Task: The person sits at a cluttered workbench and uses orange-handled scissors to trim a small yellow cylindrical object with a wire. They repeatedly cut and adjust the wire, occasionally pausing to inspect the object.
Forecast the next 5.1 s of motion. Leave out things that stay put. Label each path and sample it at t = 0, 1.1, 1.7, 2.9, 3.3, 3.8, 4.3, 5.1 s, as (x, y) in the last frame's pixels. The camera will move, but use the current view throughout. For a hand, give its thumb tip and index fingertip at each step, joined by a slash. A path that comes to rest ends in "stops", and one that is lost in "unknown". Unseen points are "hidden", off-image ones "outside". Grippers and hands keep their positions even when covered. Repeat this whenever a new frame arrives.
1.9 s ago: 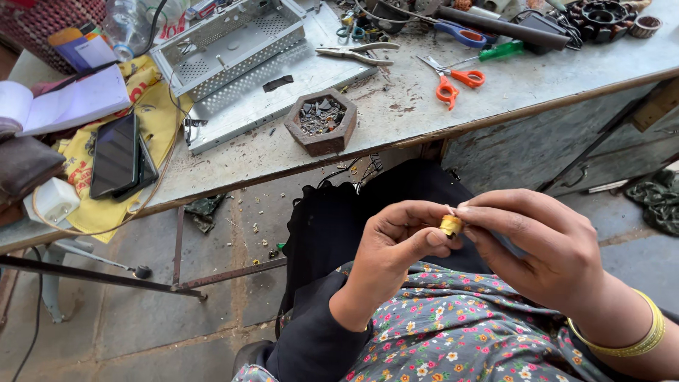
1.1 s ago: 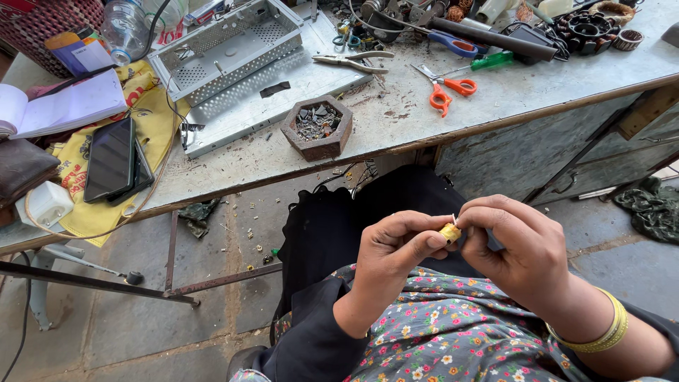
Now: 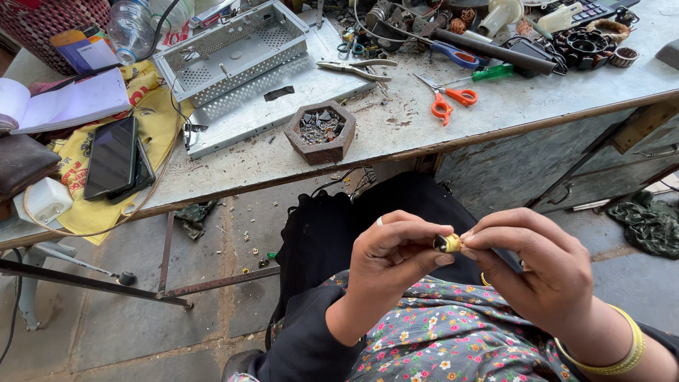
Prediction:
small yellow cylindrical coil: (448, 244) (441, 236) (455, 242) (420, 228) (417, 221) (451, 243) (446, 231) (405, 210)
left hand: (447, 257)/(446, 229) (440, 249)/(438, 222) (453, 255)/(448, 230) (402, 222)/(407, 208) (407, 231)/(416, 206) (447, 256)/(446, 239) (434, 239)/(435, 220) (397, 220)/(399, 199)
right hand: (469, 250)/(475, 235) (471, 245)/(465, 228) (470, 245)/(468, 228) (476, 273)/(483, 269) (469, 234)/(475, 219) (468, 252)/(460, 232) (457, 247)/(457, 229) (444, 112)/(445, 96)

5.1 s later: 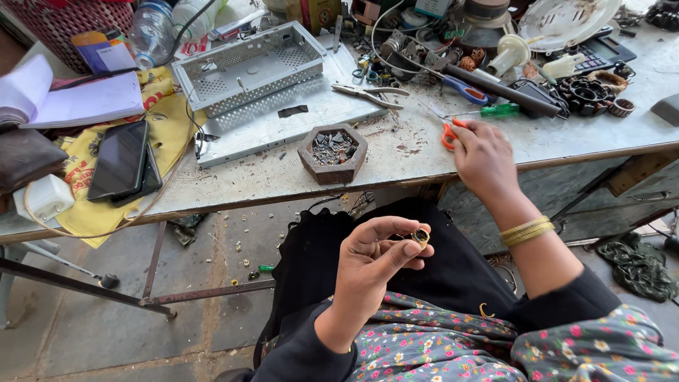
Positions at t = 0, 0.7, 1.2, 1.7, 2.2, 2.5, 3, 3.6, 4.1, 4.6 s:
small yellow cylindrical coil: (420, 237) (411, 230) (422, 235) (430, 238) (431, 247) (434, 249) (420, 237) (435, 246) (422, 244) (432, 249)
orange-handled scissors: (449, 127) (485, 162) (460, 219) (439, 262) (459, 267) (455, 271) (452, 270) (460, 267) (454, 277) (463, 268)
green-handled screwdriver: (487, 111) (501, 118) (506, 128) stops
left hand: (413, 245)/(415, 225) (405, 237)/(408, 220) (418, 245)/(424, 226) (418, 243)/(433, 228) (418, 255)/(427, 236) (421, 255)/(432, 240) (411, 242)/(421, 225) (421, 252)/(429, 234) (418, 249)/(421, 240) (421, 252)/(430, 237)
right hand: (455, 143)/(457, 127) (492, 176)/(490, 146) (446, 242)/(440, 204) (455, 281)/(420, 253) (440, 303)/(456, 222) (438, 302)/(451, 225) (440, 296)/(450, 243) (438, 303)/(452, 225) (434, 296)/(443, 256) (439, 301)/(455, 232)

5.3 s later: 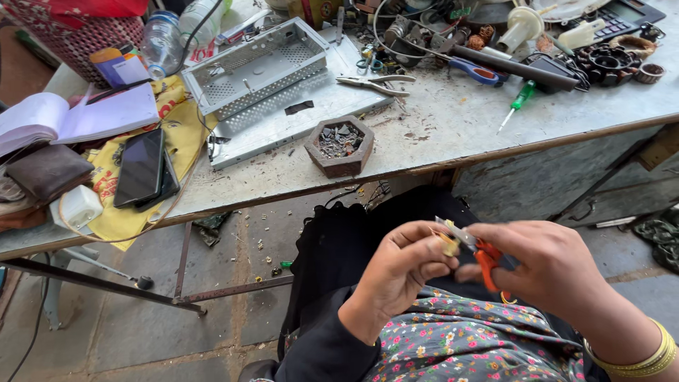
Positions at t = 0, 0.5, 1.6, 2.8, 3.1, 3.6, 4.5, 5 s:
orange-handled scissors: (477, 245) (482, 251) (495, 250) (486, 270) (495, 268) (486, 267) (485, 272) (481, 273)
left hand: (435, 240)/(445, 231) (436, 237)/(445, 228) (460, 255)/(462, 232) (460, 261)/(453, 244) (458, 261)/(450, 245) (454, 261)/(448, 240) (452, 253)/(442, 241) (459, 257)/(448, 247)
right hand: (474, 280)/(474, 229) (470, 287)/(474, 217) (466, 283)/(497, 223) (463, 309)/(471, 237) (475, 282)/(495, 252) (466, 306)/(481, 240) (464, 296)/(481, 256) (453, 300)/(477, 252)

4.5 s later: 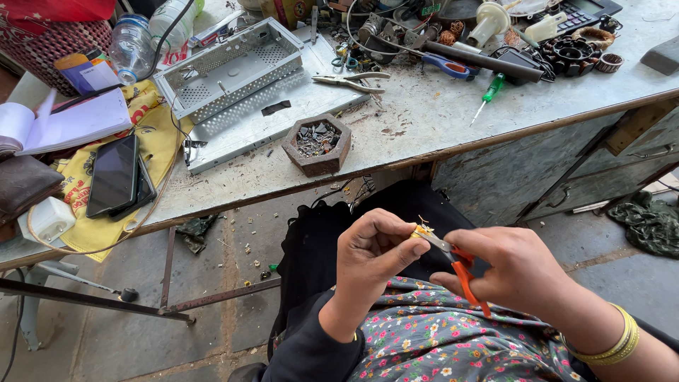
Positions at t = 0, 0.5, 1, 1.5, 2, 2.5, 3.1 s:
small yellow cylindrical coil: (421, 231) (427, 234) (422, 231) (422, 232) (415, 228) (376, 202) (388, 214)
orange-handled scissors: (455, 260) (451, 261) (449, 258) (450, 259) (458, 258) (462, 263) (427, 293)
left hand: (421, 244)/(411, 233) (428, 247)/(417, 239) (426, 242)/(413, 235) (424, 241)/(412, 233) (412, 234)/(414, 213) (364, 203)/(382, 191) (371, 209)/(396, 211)
right hand: (436, 286)/(451, 246) (427, 291)/(447, 242) (427, 286)/(442, 239) (430, 279)/(447, 244) (439, 293)/(448, 249) (433, 297)/(446, 230) (410, 316)/(417, 264)

